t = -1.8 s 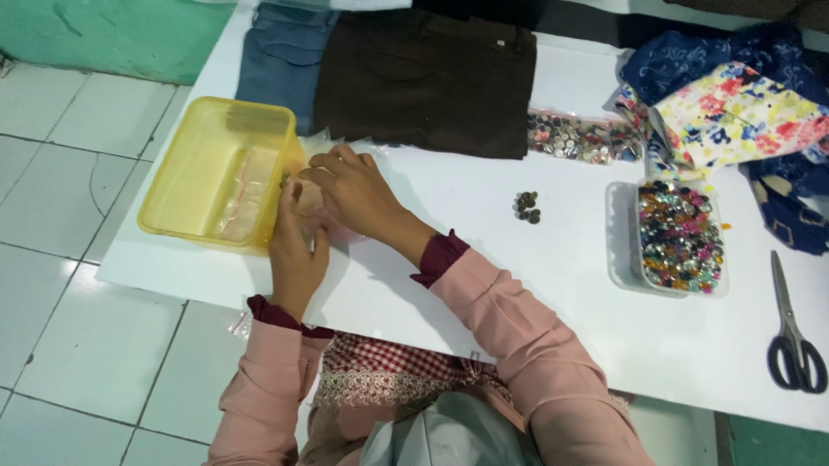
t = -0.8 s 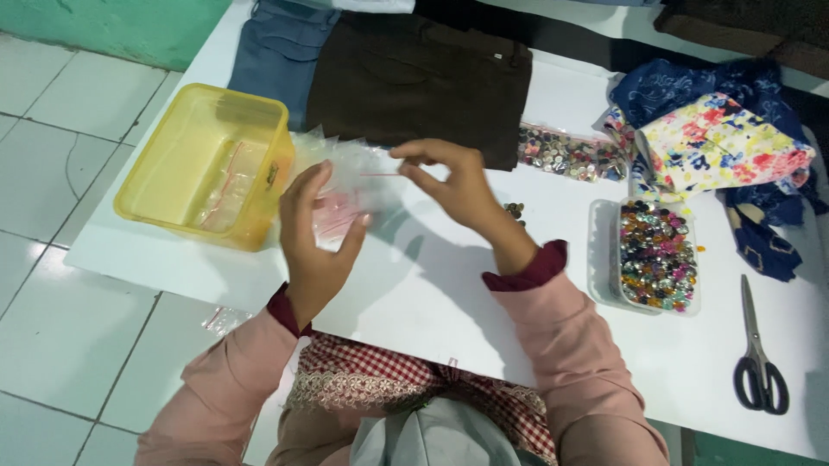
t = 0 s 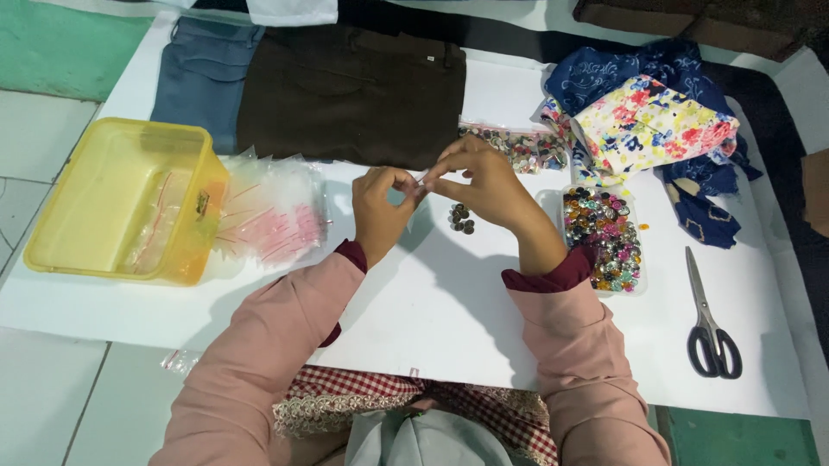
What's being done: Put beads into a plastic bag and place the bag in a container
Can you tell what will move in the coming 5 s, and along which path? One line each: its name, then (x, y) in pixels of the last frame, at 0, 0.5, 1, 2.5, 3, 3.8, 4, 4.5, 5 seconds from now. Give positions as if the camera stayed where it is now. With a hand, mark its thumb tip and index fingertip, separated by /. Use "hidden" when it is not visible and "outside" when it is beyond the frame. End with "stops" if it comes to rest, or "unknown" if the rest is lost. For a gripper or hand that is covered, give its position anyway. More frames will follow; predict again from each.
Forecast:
left hand: (420, 185)/(411, 189) (452, 214)/(424, 179) (443, 203)/(429, 172) (446, 206)/(421, 166) (446, 204)/(426, 165) (448, 205)/(423, 159) stops
right hand: (432, 185)/(430, 178) (442, 198)/(433, 196) (453, 178)/(445, 171) (433, 183)/(431, 177) (466, 210)/(456, 206) (451, 175)/(448, 161) (440, 180)/(436, 170) (467, 195)/(458, 184) (462, 224)/(450, 214)

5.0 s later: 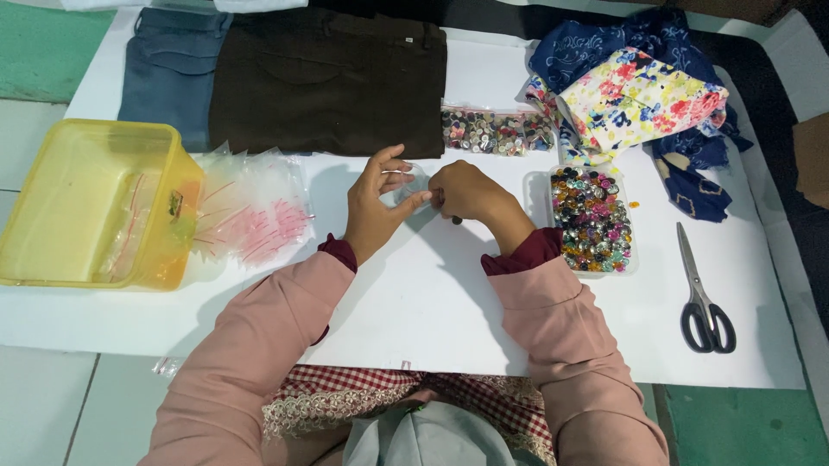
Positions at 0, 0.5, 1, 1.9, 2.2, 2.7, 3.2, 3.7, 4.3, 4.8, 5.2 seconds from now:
small clear zip bag: (405, 186) (406, 185) (405, 186) (408, 186) (409, 186) (408, 186) (406, 188) (408, 187) (401, 198) (256, 266) (24, 264)
bunch of dark beads: (455, 217) (455, 217) (455, 217) hidden hidden (434, 165) hidden hidden (406, 212) (242, 285) (20, 275)
left hand: (428, 193)/(400, 146) (431, 193)/(401, 145) (432, 192)/(402, 145) (429, 195)/(401, 147) (430, 194)/(402, 147) (432, 195)/(404, 148) (432, 194)/(403, 146) (414, 187)/(403, 148) (398, 185)/(393, 173) (243, 250)/(240, 248) (88, 257)/(2, 217)
right hand: (448, 212)/(436, 203) (424, 163)/(427, 147) (417, 172)/(411, 163) (462, 223)/(449, 210) (464, 222)/(450, 216) (430, 171)/(431, 159) (410, 182)/(411, 174) (423, 189)/(415, 178) (399, 180)/(398, 156) (280, 266)/(274, 254) (70, 234)/(61, 228)

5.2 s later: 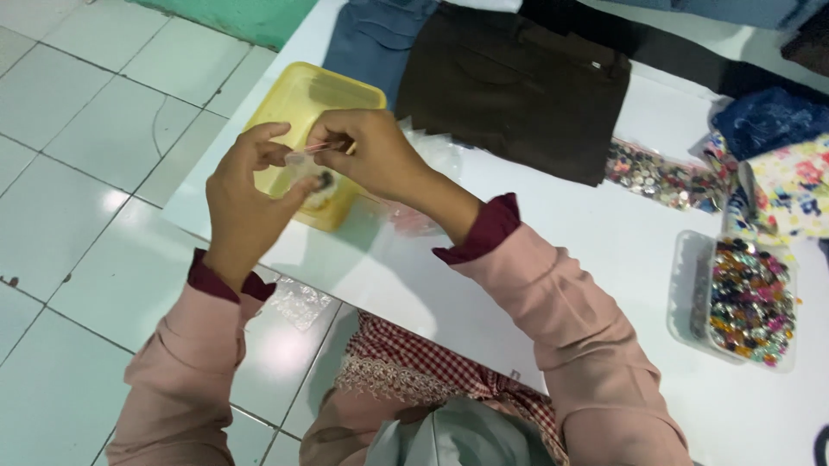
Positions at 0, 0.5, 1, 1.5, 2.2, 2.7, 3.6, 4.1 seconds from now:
small clear zip bag: (311, 172) hidden hidden hidden (399, 197) stops
bunch of dark beads: (321, 181) hidden hidden hidden (363, 197) stops
left hand: (319, 180)/(286, 128) (241, 161)/(247, 128) (267, 173)/(274, 166) (292, 168)/(293, 136) (709, 273)/(730, 260) (754, 261)/(782, 243) (751, 254)/(770, 248) (749, 264)/(751, 258)
right hand: (313, 156)/(312, 150) (281, 171)/(278, 170) (317, 198)/(314, 195) (335, 166)/(317, 168) (817, 257)/(813, 239) outside (825, 273)/outside (792, 274)/(794, 262)

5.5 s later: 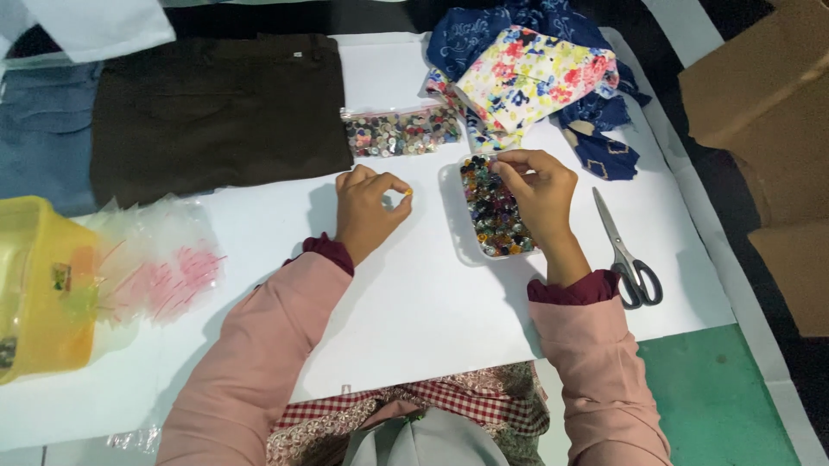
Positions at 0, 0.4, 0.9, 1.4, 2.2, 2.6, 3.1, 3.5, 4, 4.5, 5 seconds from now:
orange bead: (408, 192) (385, 194) (361, 197) stops
left hand: (404, 198)/(402, 193) (356, 203)/(356, 196) (356, 204)/(356, 194) (401, 204)/(405, 197) (470, 191)/(464, 184) (471, 191)/(467, 185) (469, 187)/(465, 182) (393, 202)/(398, 192) (355, 210)/(359, 207) (382, 212)/(381, 204) (465, 200)/(468, 194)
right hand: (497, 164)/(500, 154) (383, 192)/(378, 189) (379, 189)/(372, 185) (479, 164)/(468, 156) (484, 175)/(479, 168) (483, 178)/(480, 171) (483, 171)/(480, 163) (439, 181)/(432, 174) (382, 211)/(376, 204) (451, 177)/(446, 169) (491, 192)/(486, 182)

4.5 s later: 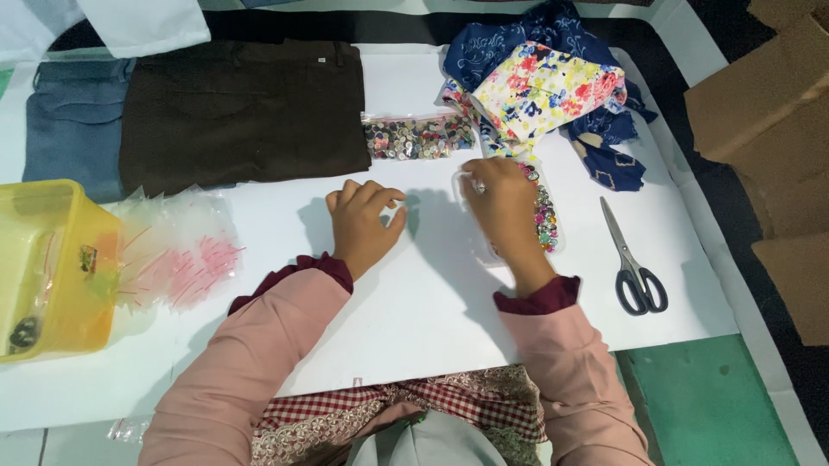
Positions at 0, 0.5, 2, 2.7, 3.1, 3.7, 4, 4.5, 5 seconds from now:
left hand: (400, 210)/(401, 202) (480, 203)/(483, 196) (410, 204)/(412, 192) (375, 218)/(376, 209) (379, 217)/(377, 207) (478, 245)/(479, 238) (492, 245)/(491, 238) (492, 247)/(492, 235) (474, 239)/(472, 231)
right hand: (468, 179)/(465, 171) (506, 195)/(501, 185) (428, 197)/(427, 199) (403, 214)/(397, 214) (400, 219)/(393, 212) (511, 223)/(509, 214) (519, 245)/(516, 237) (518, 245)/(512, 239) (505, 240)/(507, 233)

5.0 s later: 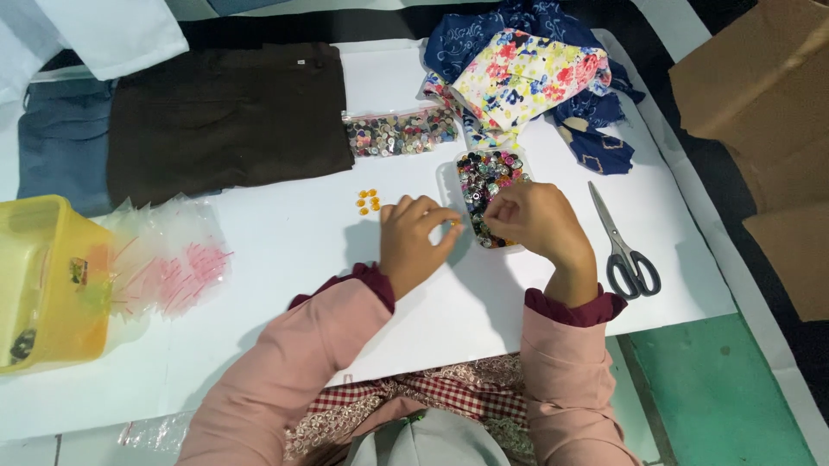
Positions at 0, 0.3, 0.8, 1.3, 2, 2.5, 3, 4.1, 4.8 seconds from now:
orange bead: (457, 221) (384, 218) (370, 221) stops
orange bead: (484, 217) (408, 217) (380, 214) stops
small clear zip bag: hidden hidden hidden hidden hidden hidden (226, 230) (315, 187) (322, 195)
left hand: (456, 229)/(453, 221) (380, 223)/(382, 216) (361, 228)/(362, 219) (334, 239)/(329, 220) (115, 277)/(81, 247) (132, 280)/(91, 251) (212, 261)/(170, 227) (317, 186)/(311, 188) (350, 197)/(316, 161)
right hand: (487, 228)/(489, 221) (410, 220)/(410, 215) (385, 213)/(384, 211) (358, 221)/(362, 218) (139, 246)/(121, 240) (135, 248)/(135, 247) (237, 210)/(236, 206) (313, 171)/(307, 164) (337, 174)/(326, 174)

